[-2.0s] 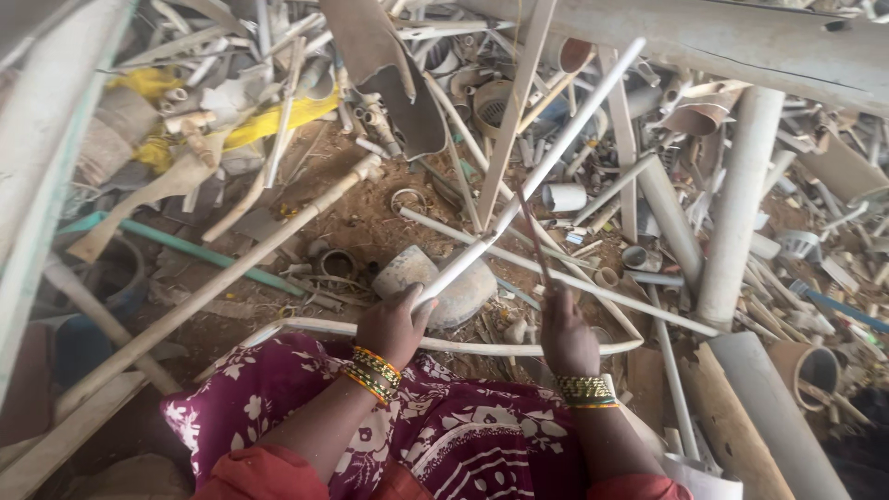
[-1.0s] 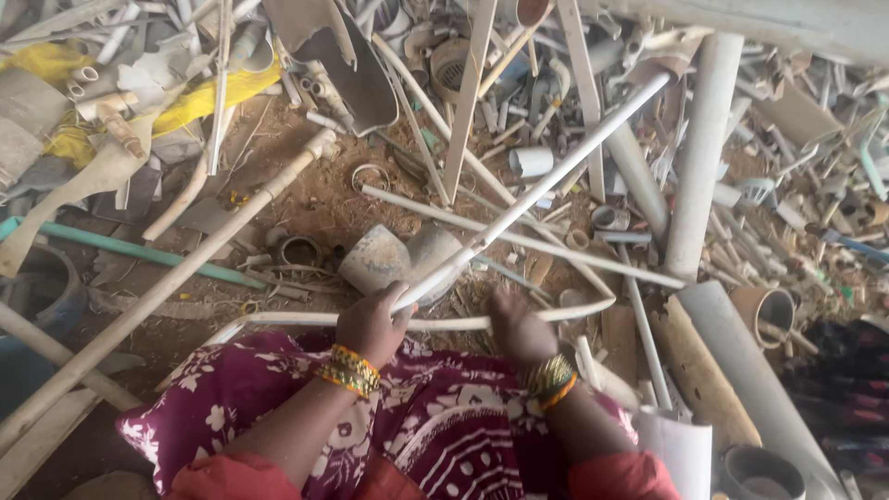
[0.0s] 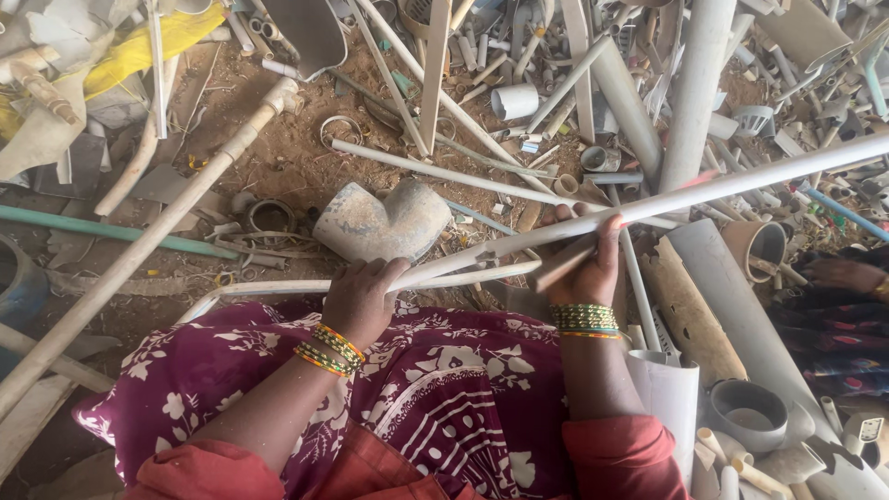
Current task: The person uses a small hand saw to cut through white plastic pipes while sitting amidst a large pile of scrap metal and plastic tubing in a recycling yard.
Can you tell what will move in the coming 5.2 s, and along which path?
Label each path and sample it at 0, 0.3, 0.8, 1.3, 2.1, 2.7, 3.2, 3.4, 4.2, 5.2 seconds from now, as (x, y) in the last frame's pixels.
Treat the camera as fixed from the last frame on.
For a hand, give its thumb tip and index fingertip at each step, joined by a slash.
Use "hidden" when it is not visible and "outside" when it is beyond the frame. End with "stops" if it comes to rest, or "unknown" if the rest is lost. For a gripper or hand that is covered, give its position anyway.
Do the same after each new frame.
long thin white plastic pipe: (625, 214) (634, 216) (627, 217) (438, 129) (484, 166) (489, 159) (498, 161) (503, 163) (485, 147) (467, 159)
red hand saw blade: (590, 247) (592, 244) (640, 223) (483, 212) (469, 188) (484, 202) (440, 203) (452, 193) (457, 181) hidden
left hand: (390, 288)/(406, 264) (388, 292)/(404, 264) (401, 291)/(414, 262) (401, 262)/(398, 248) (415, 288)/(401, 252) (411, 288)/(403, 255) (415, 290)/(405, 249) (412, 293)/(403, 252) (408, 291)/(407, 261) (408, 286)/(417, 289)
right hand: (621, 219)/(581, 207) (626, 226)/(586, 210) (625, 223)/(593, 206) (510, 250)/(502, 227) (485, 238)/(487, 200) (506, 239)/(498, 220) (462, 259)/(472, 224) (470, 248)/(474, 223) (472, 245)/(479, 243) (484, 251)/(484, 224)

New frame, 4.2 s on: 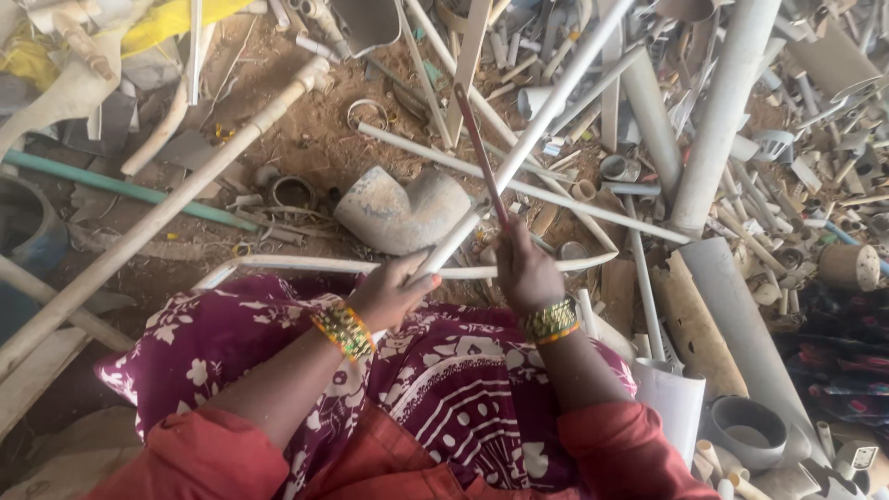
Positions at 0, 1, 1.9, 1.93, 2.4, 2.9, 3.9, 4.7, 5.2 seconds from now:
long thin white plastic pipe: (522, 150) (505, 160) (535, 174) (535, 179) (530, 175) (531, 181) (536, 185) (493, 164) (542, 166)
red hand saw blade: (489, 181) hidden (481, 185) (480, 198) (478, 199) (483, 195) (481, 192) (421, 250) (488, 197)
left hand: (434, 283)/(433, 255) (436, 278)/(440, 283) (429, 292)/(428, 252) (427, 292)/(429, 252) (425, 291)/(426, 255) (427, 292)/(430, 250) (426, 300)/(429, 259) (431, 283)/(433, 264) (427, 293)/(431, 253)
right hand: (497, 245)/(504, 244) (507, 253)/(510, 226) (498, 243)/(497, 241) (497, 246)/(497, 245) (498, 247)/(505, 234) (493, 248)/(491, 237) (497, 249)/(495, 234) (476, 261)/(473, 250) (499, 249)/(503, 247)

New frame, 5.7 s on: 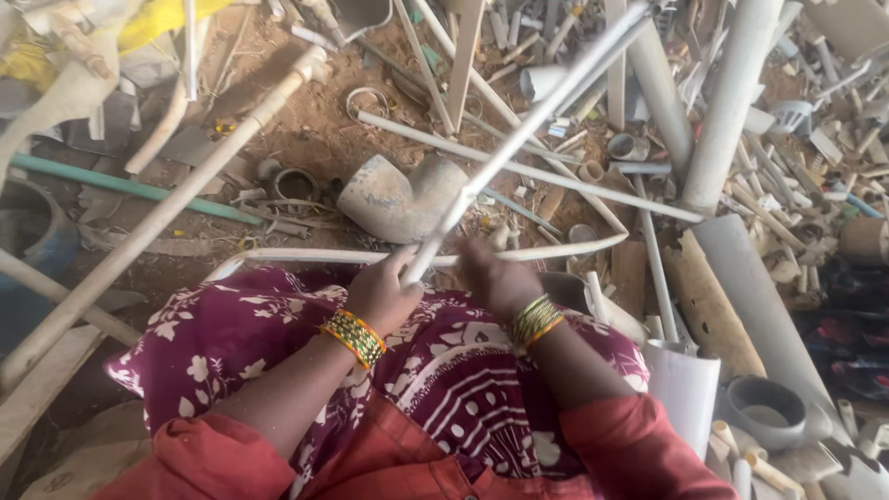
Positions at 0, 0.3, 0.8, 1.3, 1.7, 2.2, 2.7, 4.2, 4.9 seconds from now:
long thin white plastic pipe: (507, 150) (483, 132) (505, 136) (493, 108) (520, 120) (592, 202) (515, 172) (367, 196) (377, 198)
red hand saw blade: (457, 202) (441, 217) (414, 243) (416, 227) (417, 214) (683, 184) (473, 156) hidden (492, 157)
left hand: (421, 278)/(421, 239) (416, 268)/(407, 228) (410, 274)/(403, 245) (403, 253)/(399, 227) (398, 257)/(403, 222) (405, 261)/(431, 238) (427, 231)/(427, 199) (374, 210)/(361, 192) (372, 212)/(364, 190)
right hand: (478, 244)/(476, 230) (491, 244)/(493, 225) (460, 266)/(456, 249) (483, 258)/(478, 225) (488, 245)/(481, 223) (623, 187)/(607, 185) (482, 223)/(490, 202) (471, 252)/(466, 226) (488, 242)/(493, 218)

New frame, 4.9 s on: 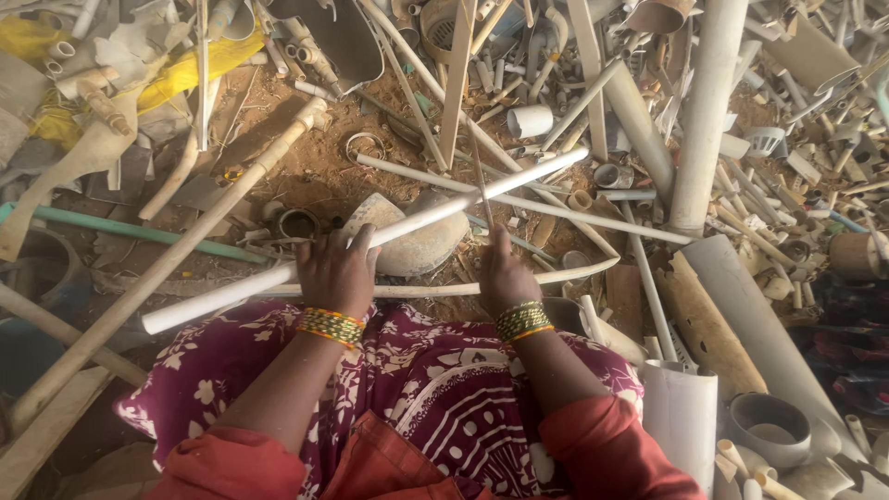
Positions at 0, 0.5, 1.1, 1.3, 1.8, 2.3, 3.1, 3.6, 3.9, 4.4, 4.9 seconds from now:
long thin white plastic pipe: (378, 237) (356, 244) (388, 238) (385, 242) (391, 233) (383, 245) (373, 256) (403, 220) (407, 220) (378, 244) (402, 217)
red hand saw blade: (485, 197) hidden hidden hidden hidden hidden (484, 212) (537, 188) (575, 172) (558, 201) (548, 198)
left hand: (374, 250)/(366, 230) (364, 247)/(362, 227) (384, 252)/(374, 232) (380, 252)/(373, 236) (380, 250)/(372, 229) (373, 253)/(363, 238) (395, 256)/(384, 235) (384, 233)/(379, 215) (377, 237)/(378, 221) (372, 253)/(358, 236) (364, 248)/(349, 237)
right hand: (483, 277)/(487, 254) (451, 279)/(452, 256) (461, 274)/(475, 251) (451, 270)/(456, 254) (467, 273)/(467, 253) (471, 261)/(475, 247) (487, 267)/(493, 261) (499, 254)/(508, 232) (530, 232)/(558, 221) (532, 247)/(548, 225) (535, 241)/(539, 225)

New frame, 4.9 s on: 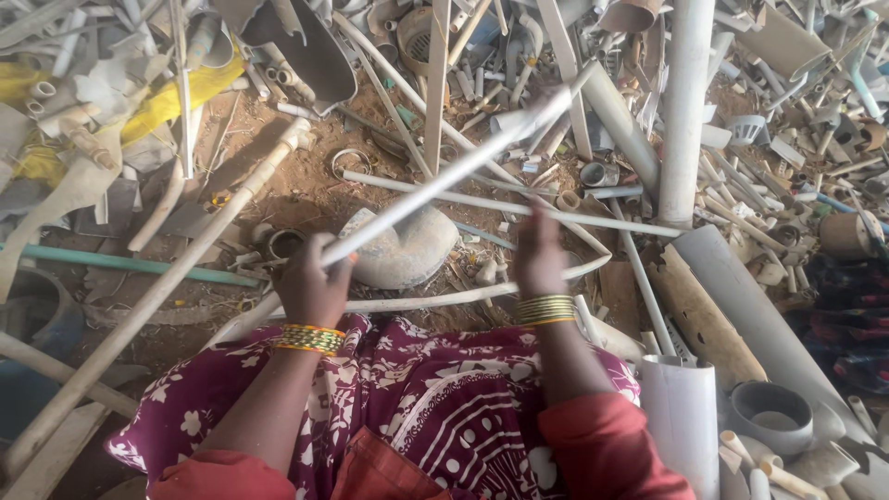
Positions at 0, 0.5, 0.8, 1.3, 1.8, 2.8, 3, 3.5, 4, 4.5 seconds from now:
long thin white plastic pipe: (389, 218) (267, 172) (324, 180) (290, 200) (274, 191) (265, 189) (267, 188) (277, 192) stops
red hand saw blade: (535, 187) (592, 164) (559, 166) (420, 233) (379, 245) (386, 251) (392, 257) (389, 260) stops
left hand: (352, 251)/(337, 242) (360, 245)/(352, 233) (374, 216)/(370, 208) (339, 175)/(334, 179) (309, 166)/(320, 180) (303, 159)/(313, 178) (306, 160)/(316, 181) (301, 156)/(309, 177) stops
right hand: (524, 232)/(528, 216) (558, 224)/(564, 209) (530, 229)/(540, 215) (425, 288)/(427, 259) (389, 307)/(404, 272) (414, 303)/(411, 270) (419, 311)/(415, 276) (417, 322)/(411, 282) (417, 332)/(409, 290) (414, 337)/(406, 292)

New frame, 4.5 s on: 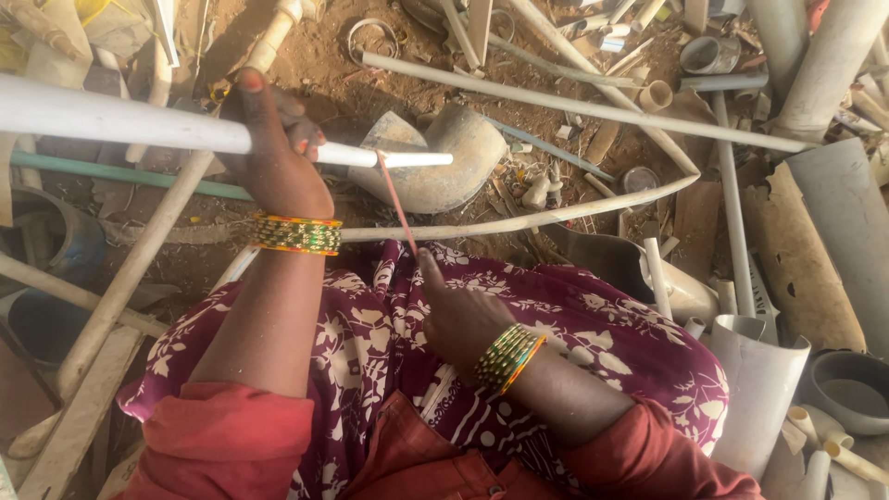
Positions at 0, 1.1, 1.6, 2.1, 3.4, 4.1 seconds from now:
long thin white plastic pipe: (233, 137) (216, 128) (220, 129) (222, 120) (234, 137) (238, 129)
red hand saw blade: (403, 219) (427, 225) (421, 208) (421, 202) (407, 232) (420, 207)
left hand: (251, 81)/(280, 109) (231, 75)/(279, 110) (246, 79)/(281, 110) (245, 78)/(274, 103) (271, 94)/(295, 112) (227, 79)/(265, 106)
right hand: (439, 320)/(432, 255) (473, 290)/(467, 244) (461, 281)/(454, 236) (466, 278)/(456, 237) (451, 288)/(441, 254) (468, 274)/(452, 237)

